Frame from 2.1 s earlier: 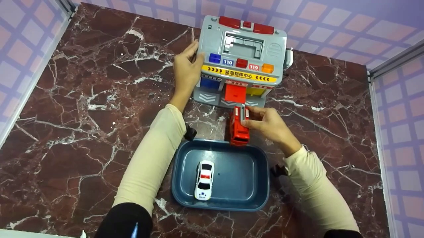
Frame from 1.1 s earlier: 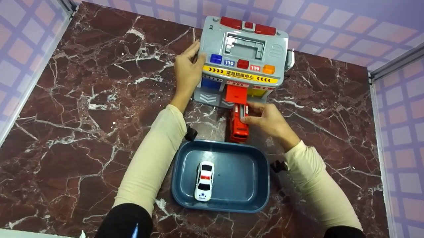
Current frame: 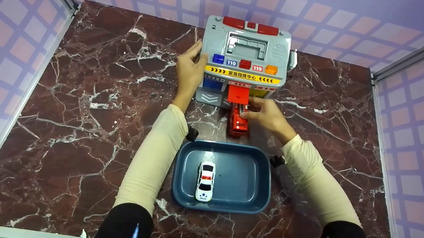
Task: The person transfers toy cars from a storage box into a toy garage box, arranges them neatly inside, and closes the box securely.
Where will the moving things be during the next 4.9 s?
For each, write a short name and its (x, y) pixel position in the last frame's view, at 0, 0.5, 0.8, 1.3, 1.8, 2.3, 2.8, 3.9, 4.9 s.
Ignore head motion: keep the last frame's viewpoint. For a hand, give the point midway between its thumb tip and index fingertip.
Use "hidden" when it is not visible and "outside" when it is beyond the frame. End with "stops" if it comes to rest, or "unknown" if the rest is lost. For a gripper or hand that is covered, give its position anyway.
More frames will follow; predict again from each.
red toy fire truck: (239, 118) (237, 116) (237, 114) (237, 113) (236, 112) (236, 111) stops

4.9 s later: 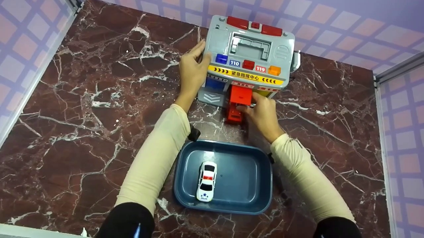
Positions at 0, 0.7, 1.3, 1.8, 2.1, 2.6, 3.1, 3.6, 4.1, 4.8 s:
right hand: (238, 100) (242, 100) (243, 100) (235, 102) (236, 102) (237, 103) (238, 101) (241, 97) (242, 93) (242, 91)

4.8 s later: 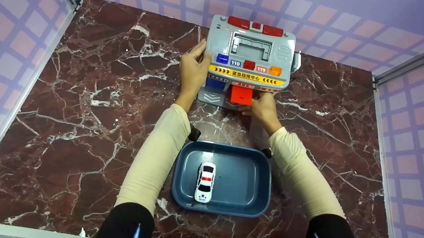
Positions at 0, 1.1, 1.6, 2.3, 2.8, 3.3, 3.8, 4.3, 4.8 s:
right hand: (243, 91) (243, 88) (243, 88) (243, 87) (244, 86) (245, 90) (256, 87) (241, 76) (238, 77)

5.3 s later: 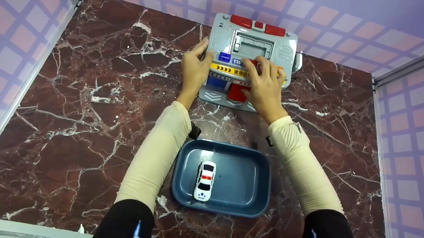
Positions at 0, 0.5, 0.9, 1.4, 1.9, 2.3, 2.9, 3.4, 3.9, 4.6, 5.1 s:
right hand: (240, 72) (241, 71) (241, 69) (242, 68) (243, 67) (244, 67) (245, 66) (244, 65) (222, 64) (224, 62) (225, 61)

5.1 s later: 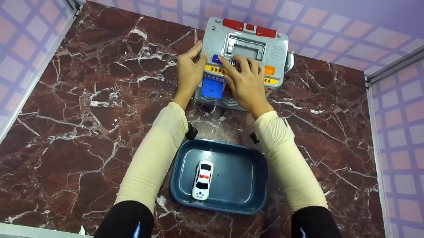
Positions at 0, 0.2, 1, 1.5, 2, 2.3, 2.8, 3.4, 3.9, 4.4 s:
white toy police car: (203, 180) (203, 180) (203, 180) (203, 180) (201, 181) (201, 181) (203, 179) (207, 172) (209, 163) (210, 154)
right hand: (219, 63) (222, 68) (214, 122) (203, 159) (200, 168) (199, 171) (197, 170) (201, 160) (205, 152) (207, 141)

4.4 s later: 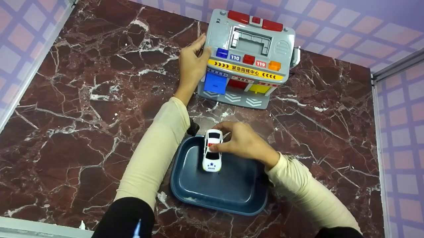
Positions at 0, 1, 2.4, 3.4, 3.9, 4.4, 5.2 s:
white toy police car: (213, 151) (215, 141) (217, 113) (214, 108) (214, 106) stops
right hand: (209, 138) (212, 131) (214, 102) (211, 97) (211, 95) (213, 93) (215, 92)

